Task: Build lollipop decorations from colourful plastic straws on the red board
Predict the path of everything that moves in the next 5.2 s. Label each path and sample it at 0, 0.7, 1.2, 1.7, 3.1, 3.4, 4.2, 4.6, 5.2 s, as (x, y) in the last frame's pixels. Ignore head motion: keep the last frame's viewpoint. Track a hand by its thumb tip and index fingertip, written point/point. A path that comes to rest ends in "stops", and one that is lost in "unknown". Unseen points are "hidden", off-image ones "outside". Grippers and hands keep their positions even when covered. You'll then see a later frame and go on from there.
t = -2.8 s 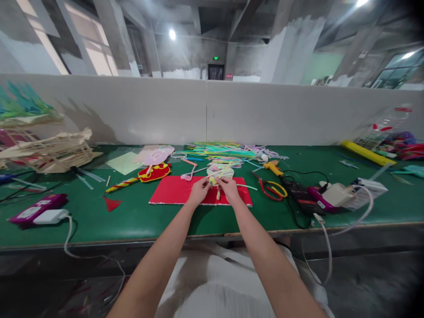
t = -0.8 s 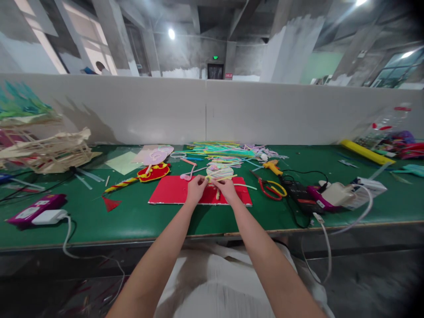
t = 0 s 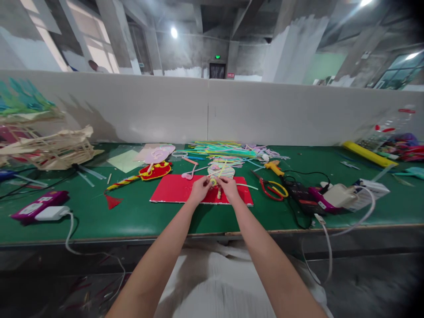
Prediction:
yellow spiral lollipop: (213, 181) (219, 177) (219, 176) (220, 176) (220, 176) (221, 176) (212, 182) (209, 180) (192, 185)
left hand: (212, 183)/(212, 184) (196, 173)/(196, 171) (189, 176)/(186, 173) (183, 170)/(180, 167) (188, 176)/(187, 175) (185, 177)/(181, 176) (186, 182)/(184, 180) (185, 180)/(183, 178) (185, 177)/(185, 176)
right hand: (217, 178)/(216, 182) (223, 175)/(223, 176) (224, 175)/(225, 174) (224, 175)/(225, 174) (225, 175)/(226, 174) (225, 175)/(226, 176) (218, 178)/(219, 181) (217, 177)/(217, 178) (199, 175)/(202, 172)

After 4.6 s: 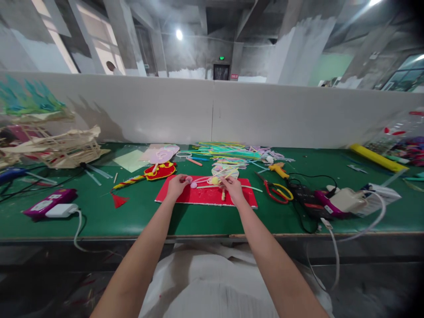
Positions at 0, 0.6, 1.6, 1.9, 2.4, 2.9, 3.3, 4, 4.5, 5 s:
yellow spiral lollipop: (214, 181) (197, 186) stops
pink spiral lollipop: (189, 179) (189, 177) (196, 181) (195, 181) (195, 181) (200, 183) stops
left hand: (189, 181)/(188, 178) (190, 178)/(190, 177) (195, 181)/(195, 183) (195, 180)/(196, 182) (195, 181)/(195, 183) (199, 188)/(198, 189) (198, 185)/(199, 185) (196, 180)/(197, 182) (197, 181)/(198, 182) (199, 183)/(197, 185)
right hand: (222, 178)/(222, 180) (204, 176)/(207, 173) (203, 179)/(203, 182) (205, 179)/(205, 183) (204, 178)/(205, 181) (200, 180)/(200, 182) (199, 181)/(200, 180) (201, 177)/(202, 178) (201, 179)/(202, 179) (204, 178)/(203, 182)

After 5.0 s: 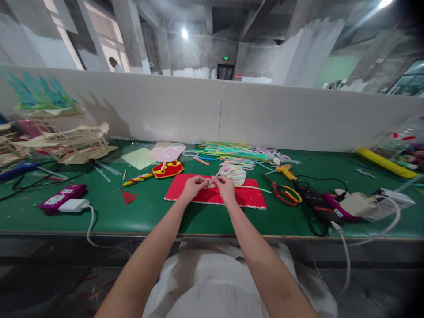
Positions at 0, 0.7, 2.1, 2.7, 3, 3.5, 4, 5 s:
pink spiral lollipop: (209, 181) (211, 184) (210, 180) (211, 182) (201, 178) (202, 183) (202, 182) (198, 179)
left hand: (209, 182)/(207, 184) (211, 186)/(211, 187) (210, 182)/(211, 186) (209, 183)/(210, 184) (200, 178)/(199, 180) (206, 185)/(206, 179) (207, 182)/(207, 178) (205, 183)/(205, 183)
right hand: (214, 177)/(213, 181) (212, 183)/(213, 185) (213, 178)/(213, 181) (214, 179)/(213, 182) (233, 176)/(231, 177) (243, 179)/(242, 180) stops

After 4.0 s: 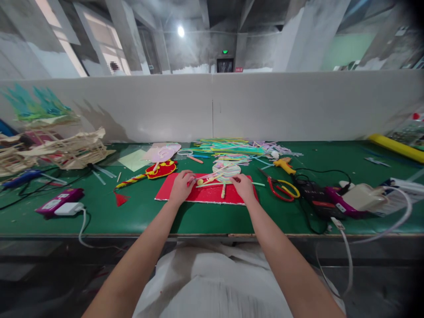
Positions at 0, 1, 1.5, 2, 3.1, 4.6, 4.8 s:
pink spiral lollipop: (191, 181) (186, 178) stops
pale peach spiral lollipop: (199, 182) (195, 182) (192, 181) stops
long pale green straw: (229, 183) (229, 183) (229, 182) (230, 145) (245, 158) stops
left hand: (195, 180)/(196, 177) (194, 182)/(195, 182) (202, 186)/(202, 188) (210, 176)/(215, 181) (220, 185)/(220, 182) (223, 190)/(222, 190) (223, 190)/(225, 190)

